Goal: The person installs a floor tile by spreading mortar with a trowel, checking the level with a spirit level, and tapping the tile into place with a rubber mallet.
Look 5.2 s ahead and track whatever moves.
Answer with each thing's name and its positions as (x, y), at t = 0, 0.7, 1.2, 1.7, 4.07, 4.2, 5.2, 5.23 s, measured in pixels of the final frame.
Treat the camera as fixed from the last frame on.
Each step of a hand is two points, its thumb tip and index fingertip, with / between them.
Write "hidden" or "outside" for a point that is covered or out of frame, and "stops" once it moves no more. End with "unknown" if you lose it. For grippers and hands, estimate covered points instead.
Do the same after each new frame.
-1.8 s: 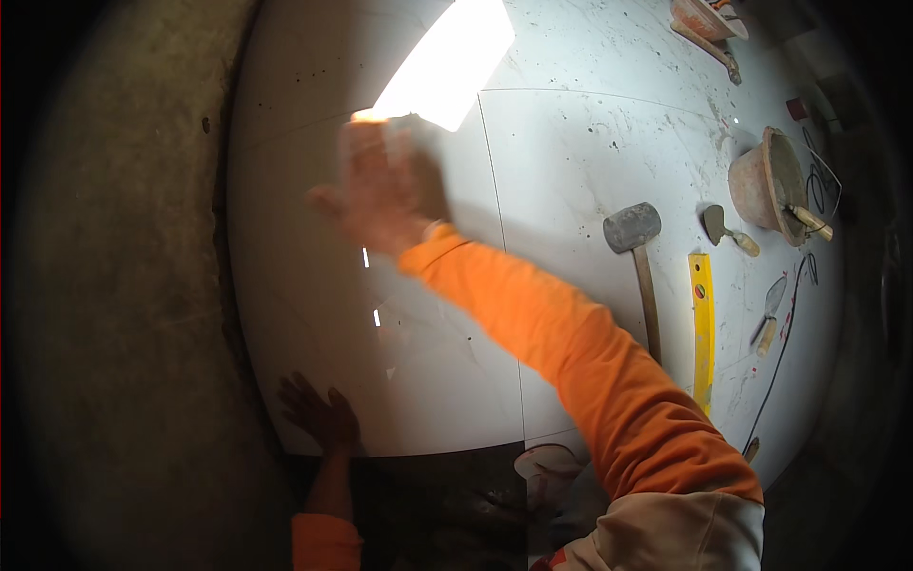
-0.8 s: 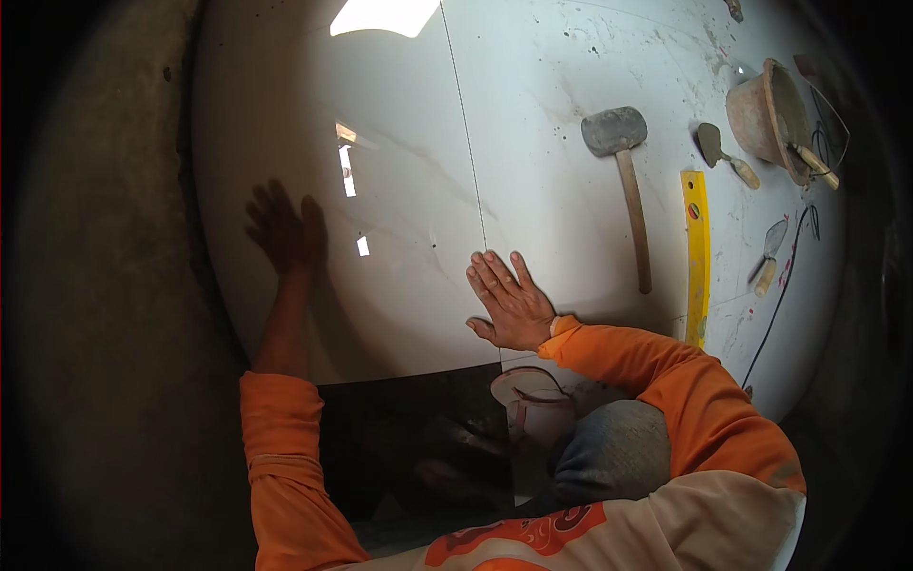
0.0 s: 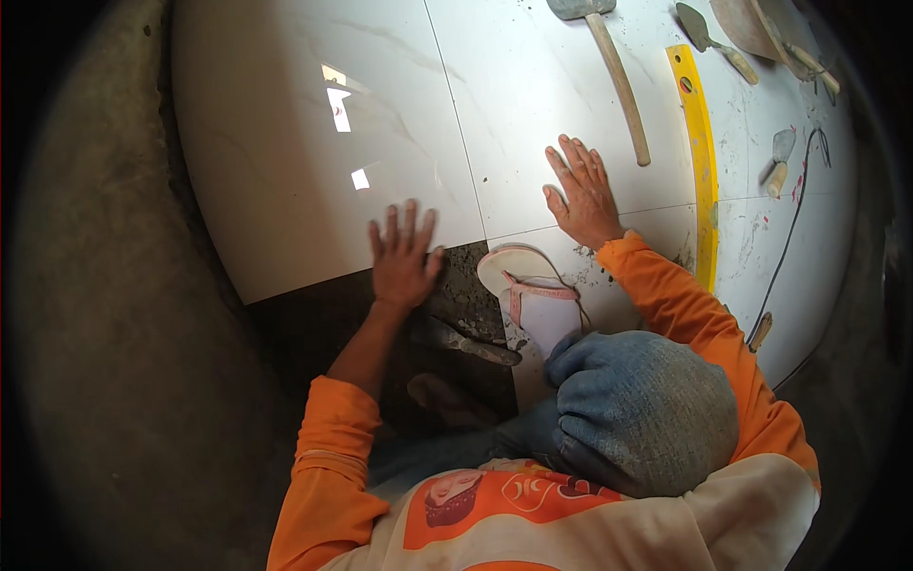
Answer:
mortar-stained putty knife: (462, 341) (450, 340) (397, 301) (514, 216) (604, 257) (604, 257) hidden hidden
left hand: (437, 247)/(427, 208) (302, 284)/(281, 298) (291, 272)/(282, 286) (296, 270)/(282, 290) (279, 227)/(245, 225) (251, 225)/(222, 231) (270, 149)/(227, 156) (271, 148)/(228, 155)
right hand: (550, 190)/(553, 151) (484, 358)/(447, 330) (450, 315)/(423, 288) (524, 241)/(531, 204) (395, 31)/outside outside (225, 25)/outside (216, 35)/outside

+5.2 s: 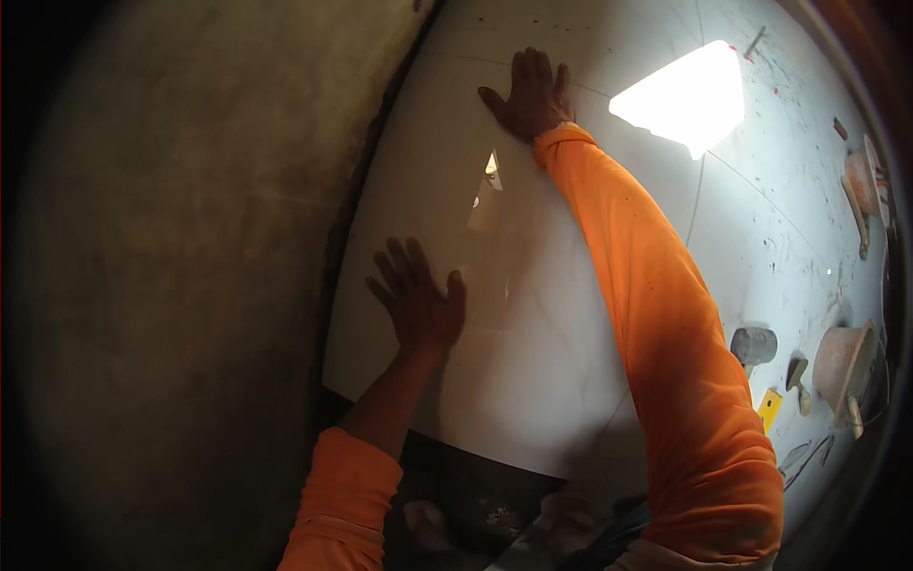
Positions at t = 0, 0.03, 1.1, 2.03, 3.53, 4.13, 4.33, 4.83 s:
left hand: (450, 277)/(403, 243) (451, 277)/(404, 244) (430, 271)/(394, 239) (498, 286)/(466, 238) stops
right hand: (487, 90)/(525, 53) (472, 91)/(509, 52) (493, 73)/outside (645, 163)/(683, 152) (494, 162)/(519, 115) (677, 164)/(699, 143) (664, 194)/(691, 168) (543, 392)/(568, 349)

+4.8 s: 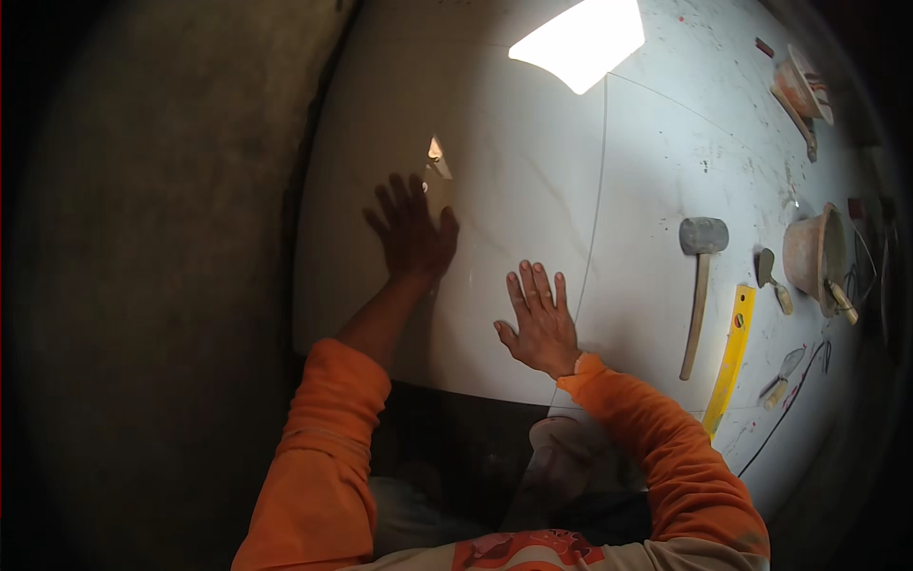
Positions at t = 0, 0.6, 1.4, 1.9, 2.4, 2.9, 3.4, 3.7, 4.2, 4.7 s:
left hand: (447, 214)/(411, 177) (352, 354)/(319, 333) (363, 316)/(326, 286) unknown
right hand: (504, 318)/(517, 270) (466, 230)/(491, 190) (332, 135)/(335, 100) (330, 99)/(340, 63) (322, 325)/(307, 289) (345, 278)/(347, 257) (311, 250)/(308, 204) (390, 448)/(362, 434) (560, 90)/(566, 91) (571, 122)/(570, 111)

